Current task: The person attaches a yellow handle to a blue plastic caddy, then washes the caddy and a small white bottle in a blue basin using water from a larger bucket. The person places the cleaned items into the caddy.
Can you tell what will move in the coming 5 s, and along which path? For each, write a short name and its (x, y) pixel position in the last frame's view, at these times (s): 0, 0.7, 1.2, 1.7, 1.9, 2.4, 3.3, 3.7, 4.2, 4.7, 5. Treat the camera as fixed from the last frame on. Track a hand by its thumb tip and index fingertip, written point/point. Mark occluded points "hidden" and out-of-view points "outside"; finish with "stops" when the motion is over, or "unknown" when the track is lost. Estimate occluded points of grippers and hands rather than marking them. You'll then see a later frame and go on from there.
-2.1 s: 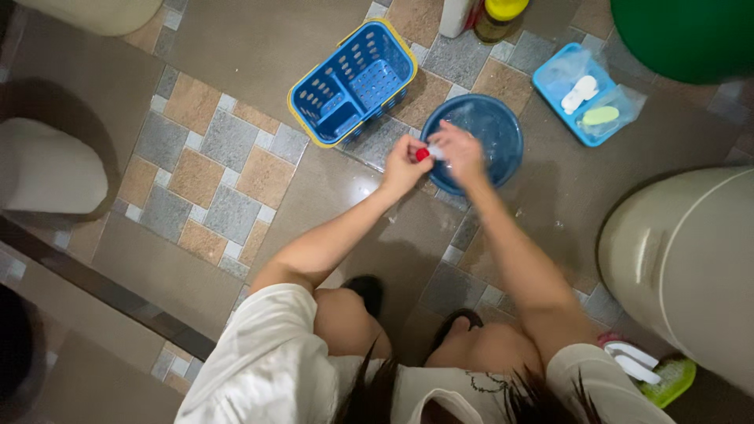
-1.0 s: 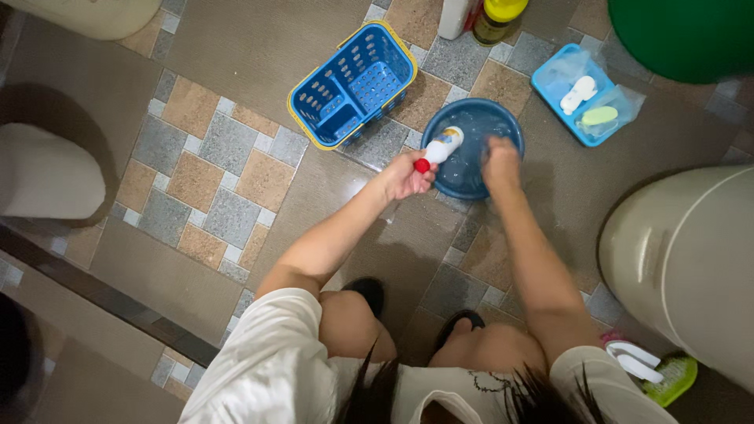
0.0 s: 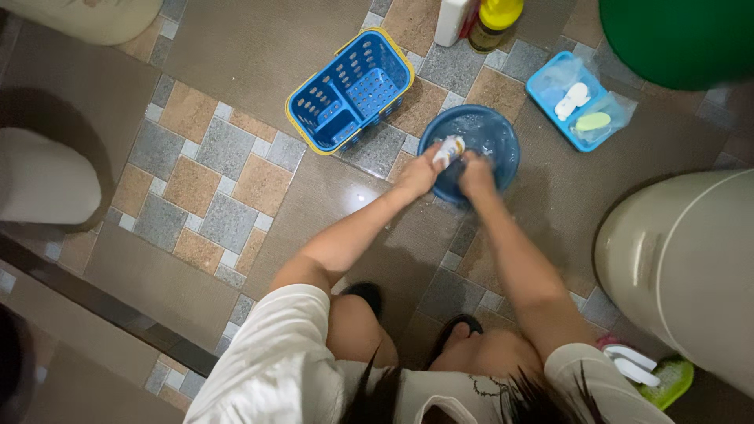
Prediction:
small white bottle with red cap: (447, 153) (451, 164) (441, 137) (451, 144) (427, 138) (424, 136) (427, 145) (426, 138) (438, 153) (429, 138) (438, 144)
small dark scrubbing pad: (457, 149) (468, 142) (451, 140) (470, 137) (466, 139) (456, 144) (480, 141) (431, 151) (439, 151) (447, 151) (458, 144)
left hand: (440, 156)/(440, 140) (437, 156)/(441, 158) (439, 106)/(441, 123) (442, 108)/(441, 118) (411, 97)/(414, 105) (404, 111)/(416, 120) (404, 111)/(411, 120) (420, 114)/(425, 126) (419, 117)/(428, 127) (412, 114)/(433, 122) (418, 118)/(426, 122)
right hand: (467, 171)/(463, 156) (469, 143)/(462, 137) (453, 138)/(461, 133) (467, 131)/(464, 135) (473, 141)/(472, 133) (452, 145)/(453, 131) (479, 143)/(475, 124) (441, 151)/(443, 141) (476, 143)/(479, 140) (443, 149)/(447, 142) (457, 123)/(461, 123)

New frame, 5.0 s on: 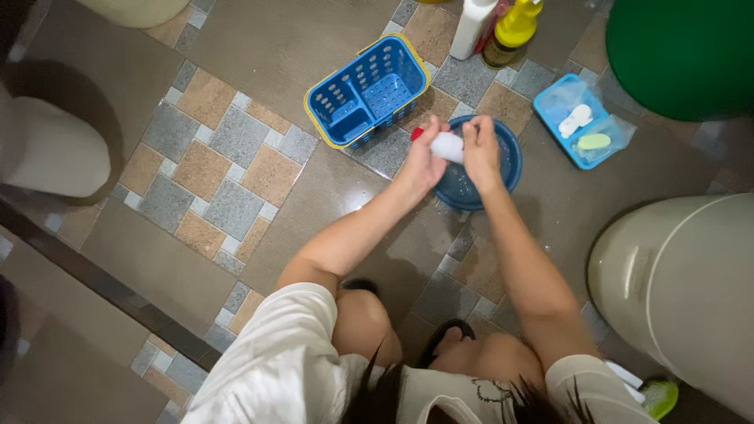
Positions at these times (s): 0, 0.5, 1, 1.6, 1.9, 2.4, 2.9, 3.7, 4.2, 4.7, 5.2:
small white bottle with red cap: (444, 145) (436, 149) (431, 143) (437, 144) (439, 150) (429, 147) (452, 143) (474, 140) (433, 143) (338, 115) (330, 100)
small dark scrubbing pad: (462, 147) (476, 142) (461, 150) (470, 156) (477, 147) (489, 131) (500, 116) (515, 158) (509, 153) (502, 147) (495, 141)
left hand: (427, 118)/(434, 124) (419, 121)/(421, 126) (402, 118)/(421, 124) (423, 116)/(419, 121) (434, 131)/(426, 126) (420, 128)/(418, 125) (448, 118)/(453, 118) (488, 157)/(473, 128) (438, 158)/(424, 124) (335, 113)/(331, 89) (457, 55)/(463, 27)
right hand: (464, 126)/(467, 126) (466, 141)/(471, 137) (468, 148)/(471, 144) (470, 135)/(466, 134) (458, 139)/(460, 138) (479, 142)/(482, 135) (487, 118)/(492, 118) (497, 155)/(504, 151) (470, 157)/(479, 167) (466, 159)/(478, 170) (488, 143)/(490, 133)

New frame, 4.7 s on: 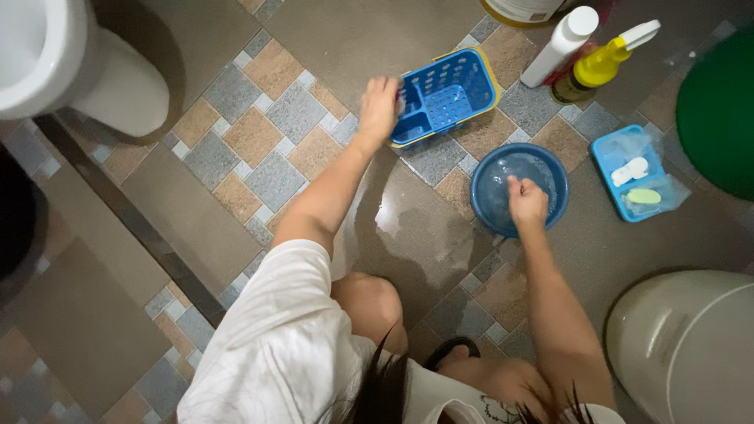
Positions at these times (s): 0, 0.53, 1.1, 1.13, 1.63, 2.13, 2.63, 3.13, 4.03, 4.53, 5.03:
small white bottle with red cap: (398, 104) (394, 89) stops
pink fabric softener pouch: (568, 64) (568, 64) (568, 64) (568, 64) outside (556, 50) (485, 157) (484, 150) (523, 162) (486, 177) (493, 165)
left hand: (399, 101)/(402, 76) (534, 74)/(549, 48) (579, 26)/(581, 3) (580, 29)/(582, 4) (587, 31)/(589, 17) (534, 53)/(525, 35) (466, 147)/(464, 138) (479, 161)/(480, 150) (497, 170)/(507, 163) (472, 173)/(476, 169) (478, 170)/(491, 154)
right hand: (511, 178)/(519, 193) (538, 168)/(542, 159) (546, 160)/(549, 163) (545, 159)/(548, 162) (539, 163)/(542, 165) (549, 175)/(551, 169) (539, 168)/(530, 166) (490, 153)/(494, 137) (547, 178)/(547, 172) (546, 157)/(535, 149) (517, 164)/(527, 158)

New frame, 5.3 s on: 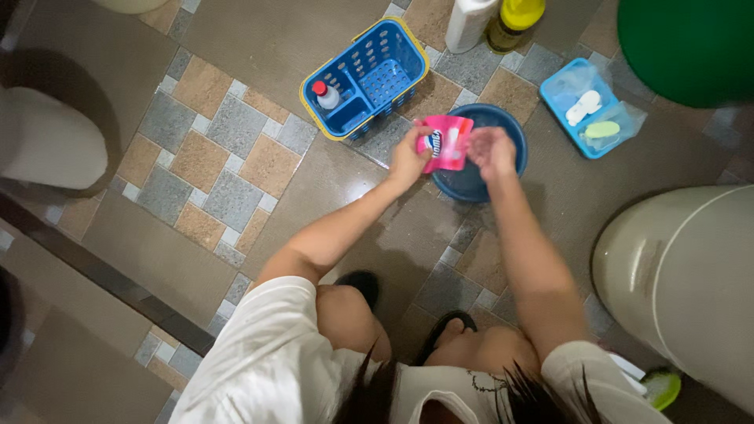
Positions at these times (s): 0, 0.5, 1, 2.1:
pink fabric softener pouch: (445, 143) (452, 150) (473, 144) (399, 63)
left hand: (430, 150)/(430, 130) (433, 145)/(440, 134) (460, 163)/(467, 156) (391, 54)/(396, 43)
right hand: (491, 127)/(480, 128) (496, 131)/(483, 129) (480, 150)/(476, 137) (466, 156)/(466, 145)

